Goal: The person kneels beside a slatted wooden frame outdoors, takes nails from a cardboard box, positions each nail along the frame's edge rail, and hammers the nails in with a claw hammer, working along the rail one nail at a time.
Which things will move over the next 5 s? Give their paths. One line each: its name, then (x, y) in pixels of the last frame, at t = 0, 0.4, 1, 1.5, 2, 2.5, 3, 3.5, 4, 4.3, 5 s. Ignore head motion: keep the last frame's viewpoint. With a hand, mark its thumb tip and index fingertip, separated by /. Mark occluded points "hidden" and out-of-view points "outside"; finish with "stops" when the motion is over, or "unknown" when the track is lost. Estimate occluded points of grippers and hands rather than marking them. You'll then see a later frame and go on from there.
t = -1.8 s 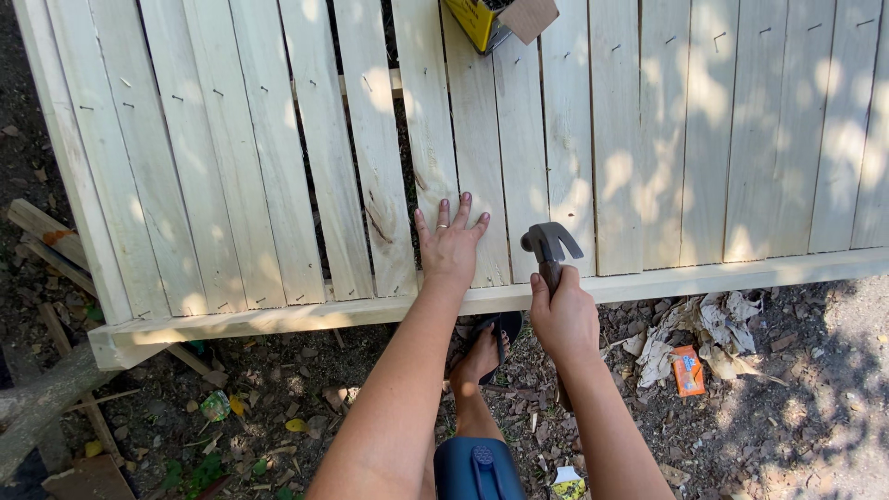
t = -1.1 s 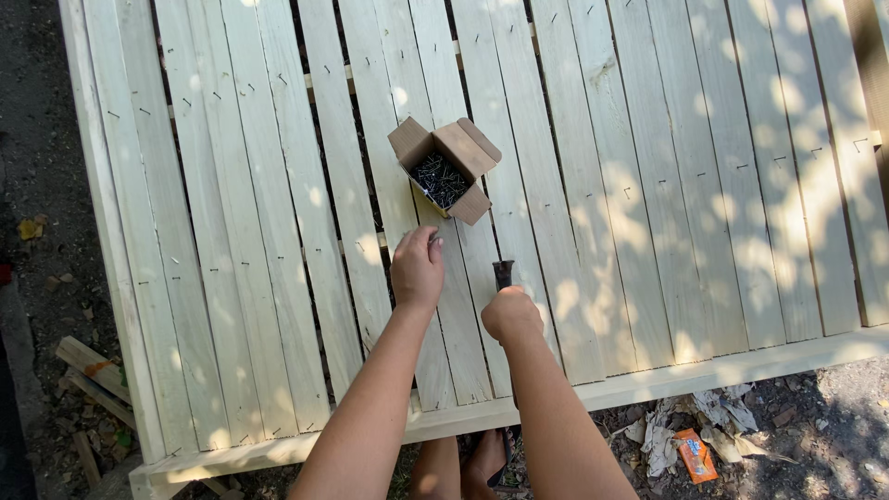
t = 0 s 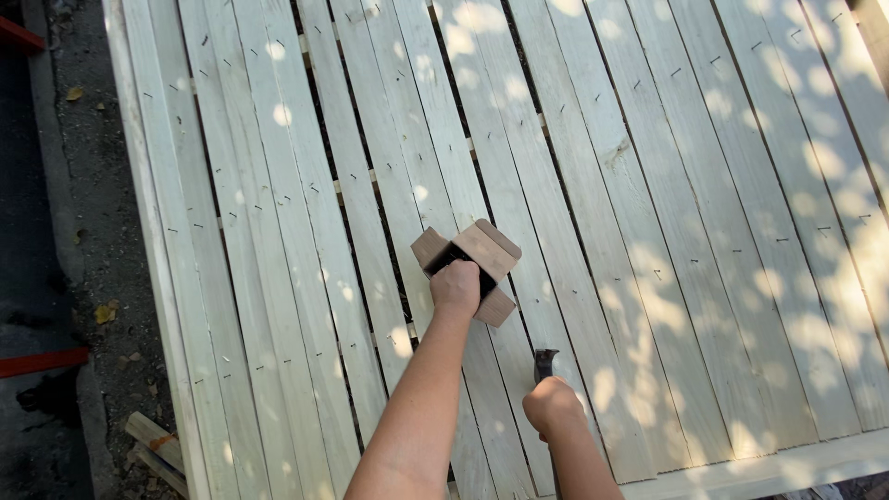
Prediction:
claw hammer: (550, 406) (549, 401) (554, 403) (560, 403) (544, 435) (522, 457) (535, 492) outside outside stops
small metal nail: hidden hidden (468, 308) (492, 364) (494, 446) (477, 481) outside (531, 470) (539, 476) (543, 474) (549, 479)
left hand: (464, 278)/(469, 281) (472, 276)/(468, 273) (476, 295)/(470, 309) (499, 350)/(496, 349) (504, 423)/(498, 415) (488, 448)/(486, 443) (509, 471)/(509, 463) (540, 456)/(535, 453) (542, 466)/(537, 463) (543, 463)/(539, 460) (549, 468)/(547, 467)
right hand: (545, 404)/(548, 399) (539, 396)/(551, 397) (542, 393)/(554, 387) (548, 391)/(561, 388) (519, 437)/(535, 430) (498, 457)/(511, 449) (506, 488)/(522, 475) (606, 487)/(621, 489) outside stops

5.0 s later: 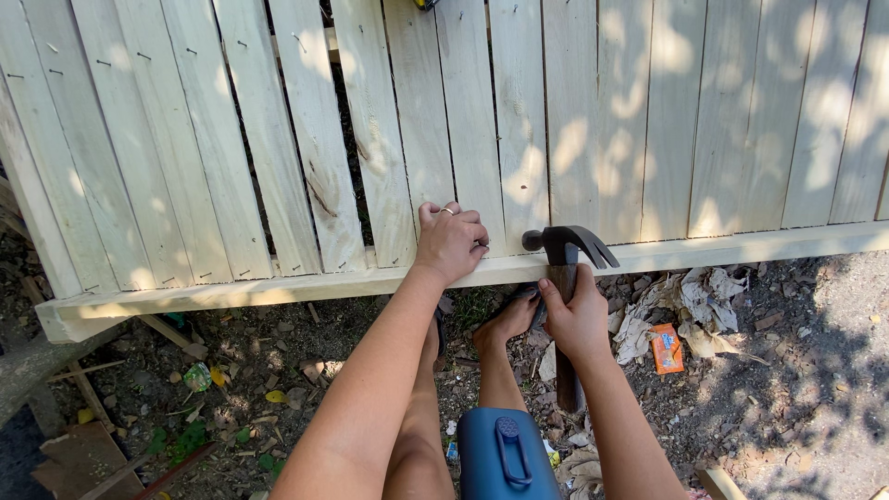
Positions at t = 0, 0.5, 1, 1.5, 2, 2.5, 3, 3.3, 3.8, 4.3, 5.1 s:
claw hammer: (563, 294) (536, 296) (537, 295) (530, 291) (541, 282) (547, 209) (523, 137) (517, 123) (507, 131) (505, 125) (511, 123)
left hand: (482, 251)/(481, 249) (481, 256)/(479, 253) (483, 255)/(481, 253) (453, 233)/(479, 215) (457, 228)/(474, 212) (480, 142)/(484, 114) outside outside outside/(428, 2) outside outside
right hand: (542, 280)/(561, 281) (513, 290)/(529, 271) (512, 289)/(523, 269) (510, 295)/(528, 277) (523, 270)/(542, 259) (532, 184)/(553, 181) (505, 107)/(520, 121) (503, 96)/(521, 103) (495, 104)/(515, 106) (496, 103)/(515, 103) (496, 93)/(515, 100)

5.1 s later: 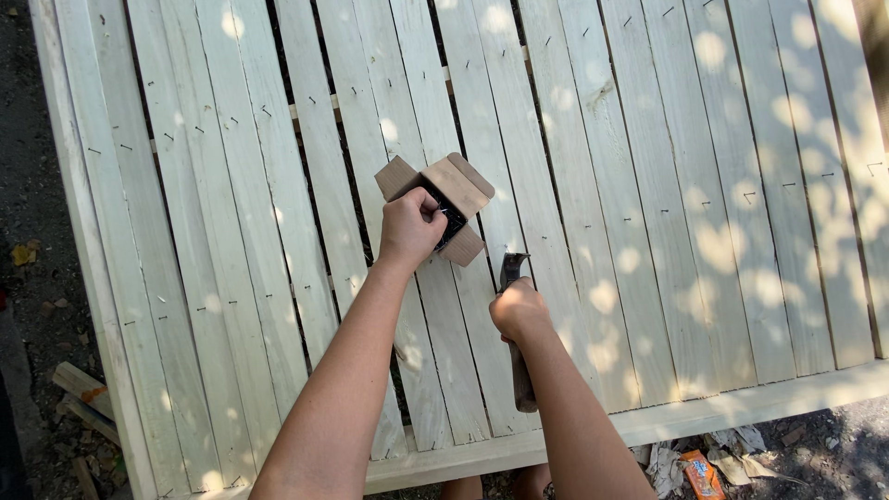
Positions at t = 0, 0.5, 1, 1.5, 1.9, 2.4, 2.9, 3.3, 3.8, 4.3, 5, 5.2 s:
claw hammer: (515, 317) (514, 311) (608, 415) (609, 454) (605, 450) (603, 447) (600, 449) (601, 450) (605, 448) (607, 459) (592, 451) (590, 450)
small metal nail: (440, 211) (430, 215) (491, 343) (518, 397) (529, 405) (535, 405) (532, 407) (535, 406) stops
left hand: (439, 213)/(434, 215) (432, 208)/(429, 209) (488, 337)/(491, 329) (521, 397)/(518, 392) (528, 401)/(526, 394) (528, 397)/(526, 395) (523, 397)/(523, 394) (527, 401)/(527, 398) (531, 406)/(532, 403) (534, 407)/(537, 404) stops
right hand: (501, 297)/(516, 296) (502, 299)/(514, 296) (591, 396)/(594, 391) (595, 439)/(603, 419) (591, 436)/(601, 415) (590, 435)/(602, 410) (587, 436)/(601, 410) (589, 437)/(602, 410) (592, 436)/(605, 410) (589, 451)/(604, 434) (574, 448)/(591, 438) (574, 447)/(591, 439)

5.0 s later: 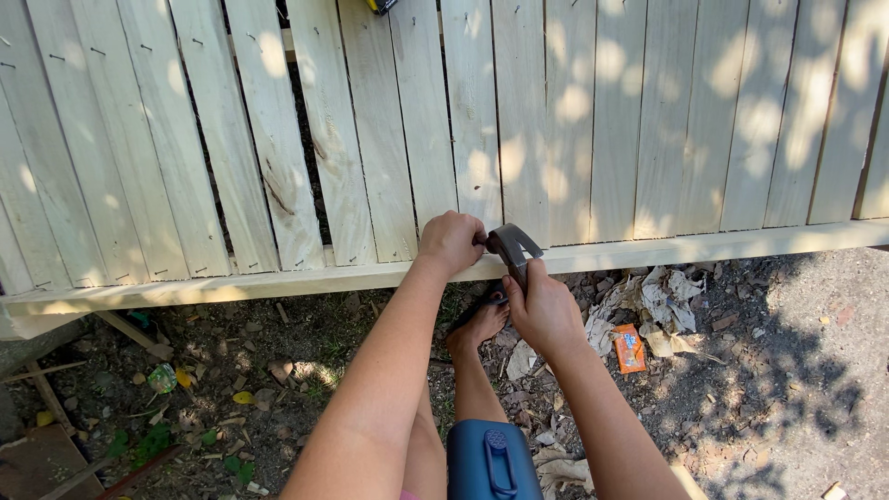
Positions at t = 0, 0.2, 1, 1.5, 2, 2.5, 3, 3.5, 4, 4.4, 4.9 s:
claw hammer: (526, 285) (525, 286) (524, 291) (527, 290) (513, 294) (513, 302) (515, 282) (473, 82) (496, 157) (553, 187) (560, 191)
left hand: (478, 249)/(481, 243) (476, 249)/(481, 242) (453, 227)/(473, 215) (454, 228)/(473, 216) (454, 230)/(474, 216) (456, 240)/(476, 223) (435, 246)/(468, 219) outside outside outside outside
right hand: (508, 279)/(528, 274) (508, 280)/(528, 276) (506, 281)/(522, 284) (508, 284)/(520, 280) (498, 285)/(513, 286) (499, 295)/(501, 309) (505, 265)/(501, 277) (456, 56)/(463, 82) (488, 133)/(487, 151) (543, 165)/(543, 178) (550, 168)/(549, 176)

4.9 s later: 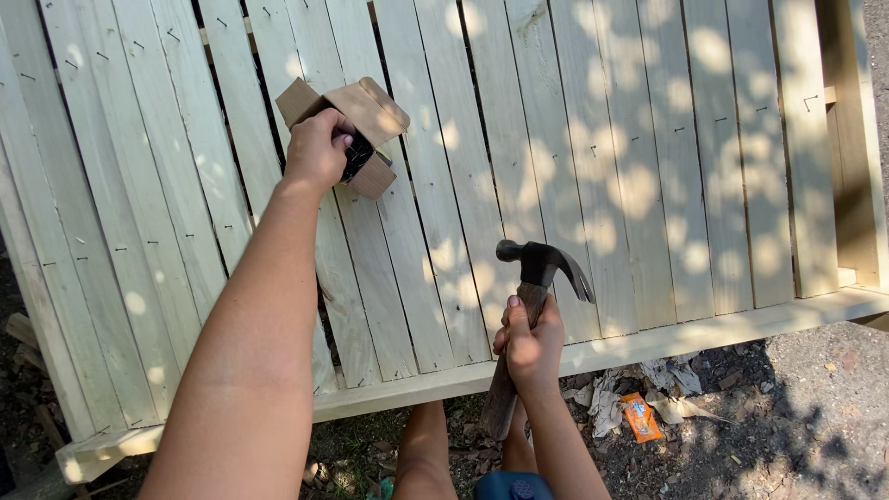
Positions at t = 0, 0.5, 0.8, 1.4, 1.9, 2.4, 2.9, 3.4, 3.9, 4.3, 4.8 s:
claw hammer: (525, 317) (487, 248) (534, 275) (561, 365) (527, 359) (550, 360) (546, 361) (560, 354) (558, 355) (557, 359) (557, 381)
small metal nail: (347, 140) (433, 234) (496, 278) (484, 328) (477, 330) (461, 335) (475, 329) (493, 333) (500, 332) stops
left hand: (349, 137)/(350, 131) (440, 237)/(431, 233) (497, 282)/(501, 265) (486, 332)/(486, 325) (479, 327)/(473, 325) (461, 334)/(456, 330) (480, 329)/(475, 328) (500, 337)/(495, 334) (499, 338)/(497, 337) stops
right hand: (513, 299)/(515, 303) (456, 241)/(476, 226) (504, 274)/(522, 258) (536, 344)/(553, 351) (506, 342)/(518, 351) (544, 334)/(546, 349) (532, 343)/(550, 345) (537, 334)/(548, 339) (537, 334)/(549, 339) (535, 340)/(549, 341) (539, 378)/(555, 365)

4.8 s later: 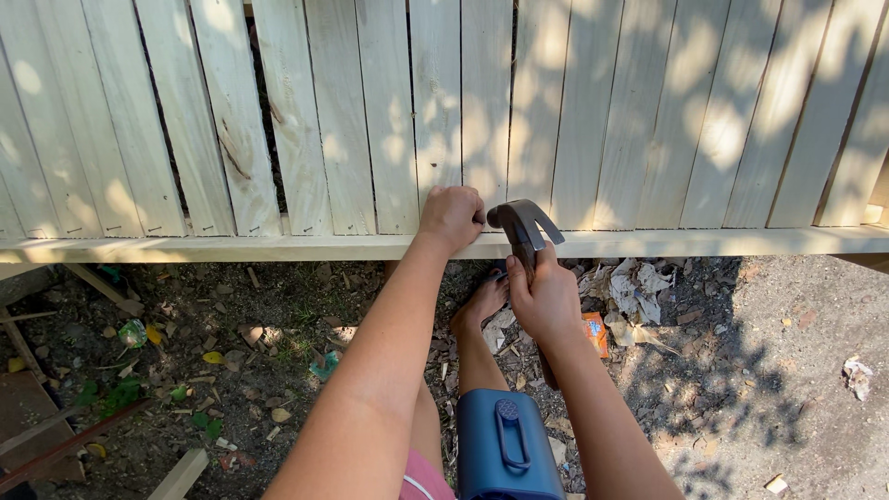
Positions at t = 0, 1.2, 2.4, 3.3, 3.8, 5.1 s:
claw hammer: (531, 267) (515, 272) (527, 248) (543, 277) (541, 276) (570, 244)
left hand: (475, 224)/(477, 225) (458, 197)/(483, 183) (458, 217)/(485, 205) (479, 236)/(483, 241) (479, 236)/(486, 235) (459, 203)/(491, 204)
right hand: (512, 259)/(532, 251) (502, 257)/(509, 252) (520, 234)/(526, 250) (531, 255)/(540, 266) (526, 251)/(539, 262) (547, 260)/(548, 236)

